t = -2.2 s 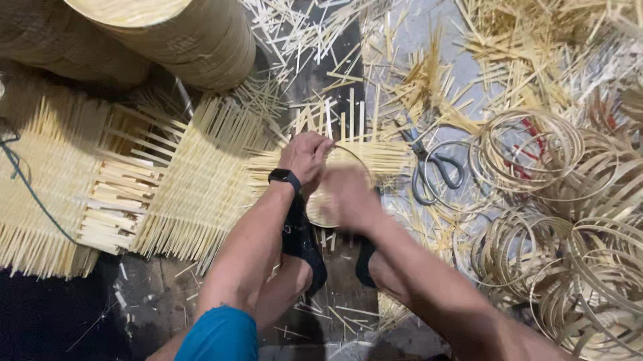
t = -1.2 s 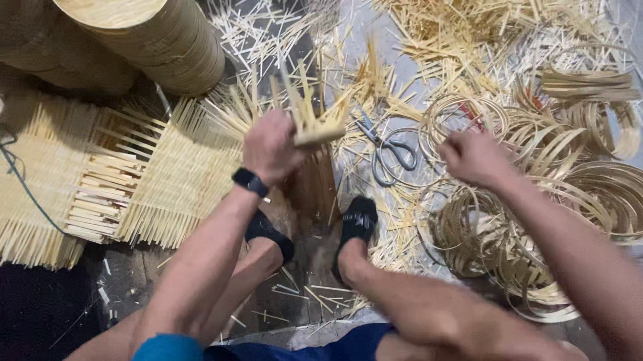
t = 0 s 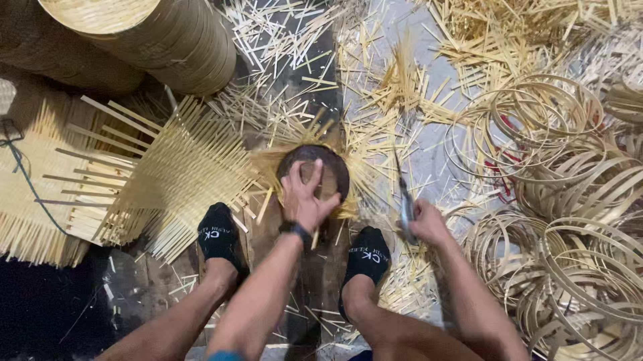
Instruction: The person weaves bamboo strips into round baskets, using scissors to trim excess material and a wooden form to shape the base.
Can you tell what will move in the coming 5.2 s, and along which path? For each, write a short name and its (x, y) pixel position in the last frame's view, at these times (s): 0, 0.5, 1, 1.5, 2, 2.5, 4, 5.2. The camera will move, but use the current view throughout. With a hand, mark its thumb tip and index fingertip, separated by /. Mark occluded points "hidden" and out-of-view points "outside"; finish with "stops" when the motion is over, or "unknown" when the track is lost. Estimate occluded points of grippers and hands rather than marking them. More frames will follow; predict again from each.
metal scissors: (405, 199) (370, 183) (379, 175) (381, 172) (376, 168) (363, 173) (366, 172) (389, 166)
round dark wooden form: (313, 175) (318, 176) (319, 181) (317, 186) (315, 186) (313, 191) (304, 186) (303, 189)
round woven bamboo basket: (312, 175) (318, 176) (319, 181) (317, 184) (313, 185) (312, 189) (304, 186) (303, 189)
left hand: (337, 197)/(321, 158) (337, 198)/(317, 163) (328, 211)/(326, 174) (340, 200)/(310, 167) (324, 206)/(317, 172) (313, 217)/(325, 182) (327, 205)/(312, 167) (318, 220)/(320, 176)
right hand: (398, 224)/(409, 216) (376, 197)/(390, 184) (394, 177)/(406, 176) (389, 184)/(410, 173) (381, 184)/(404, 168) (377, 179)/(385, 163) (376, 182)/(389, 167) (397, 169)/(395, 160)

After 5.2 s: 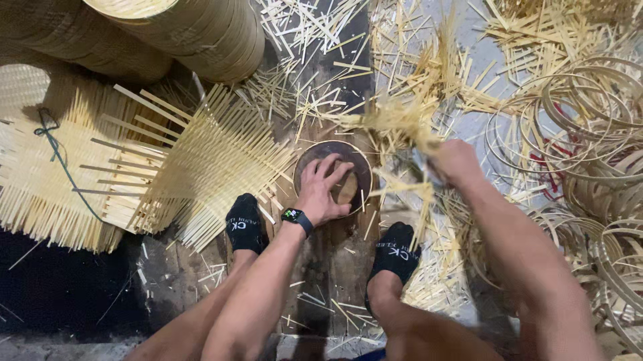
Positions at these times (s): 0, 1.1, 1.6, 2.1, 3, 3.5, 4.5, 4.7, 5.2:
metal scissors: (422, 155) (446, 132) stops
round dark wooden form: (334, 178) (344, 180) (351, 189) (350, 185) (347, 182) (386, 200) (334, 188) stops
round woven bamboo basket: (334, 178) (342, 180) (349, 189) (350, 184) (344, 175) (334, 171) outside outside outside
left hand: (348, 210)/(351, 165) (331, 155)/(329, 138) (353, 148)/(348, 148) (314, 187)/(309, 185) (318, 201)/(314, 186) (301, 150)/(306, 172) (193, 24)/(197, 11) (154, 8)/outside (154, 21)/(172, 9)
right hand: (430, 158)/(428, 148) (444, 162)/(467, 145) (384, 180)/(388, 183) (382, 197)/(385, 200) (379, 192)/(389, 178) (405, 201)/(397, 184) (397, 200)/(386, 209) (390, 203)/(381, 210) (389, 204)/(381, 212)

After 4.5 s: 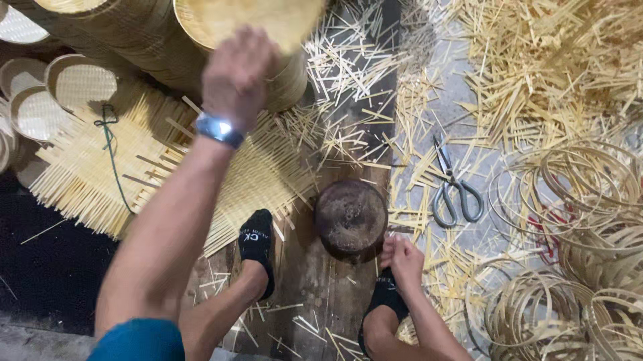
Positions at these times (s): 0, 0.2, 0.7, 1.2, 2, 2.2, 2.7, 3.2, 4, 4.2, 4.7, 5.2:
round woven bamboo basket: (251, 12) outside outside (234, 10) stops
square woven bamboo mat: (246, 186) (246, 186) (246, 186) (246, 186) (244, 160) (262, 137) (355, 208) (353, 199) (356, 201) (352, 198) (355, 203) (355, 203)
left hand: (261, 47)/(268, 38) (231, 29)/(248, 19) (227, 38)/(243, 32) (222, 59)/(239, 25) (213, 148)/(206, 142) (239, 137)/(238, 138) (336, 175)/(324, 144) (337, 220)/(318, 199) (342, 223)/(329, 202) (339, 222)/(332, 197) (364, 207)/(352, 187) (354, 203)/(366, 230)
right hand: (398, 235)/(386, 242) (391, 237)/(381, 242) (390, 238)/(381, 244) (391, 236)/(381, 245) (394, 229)/(392, 230) (394, 229)/(424, 181) (400, 222)/(404, 222) (375, 222)/(393, 205) (461, 204)/(477, 197) (517, 206)/(531, 204) (495, 201)/(493, 199) (382, 236)/(388, 225)

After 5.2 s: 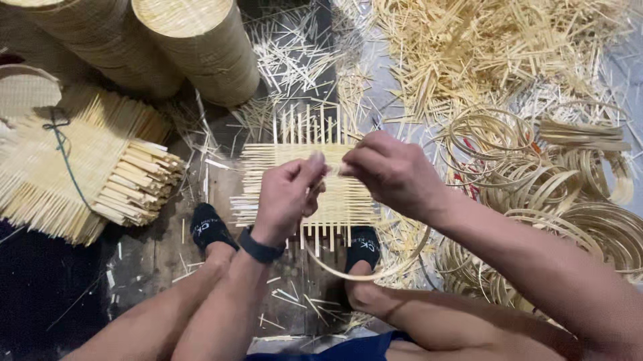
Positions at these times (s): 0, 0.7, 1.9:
thin bamboo ring: (366, 223) (310, 153) (313, 191)
left hand: (317, 151)/(329, 176) (247, 148)/(266, 153) (278, 186)/(274, 185)
right hand: (343, 169)/(346, 158) (372, 137)/(353, 153) (347, 182)/(351, 179)

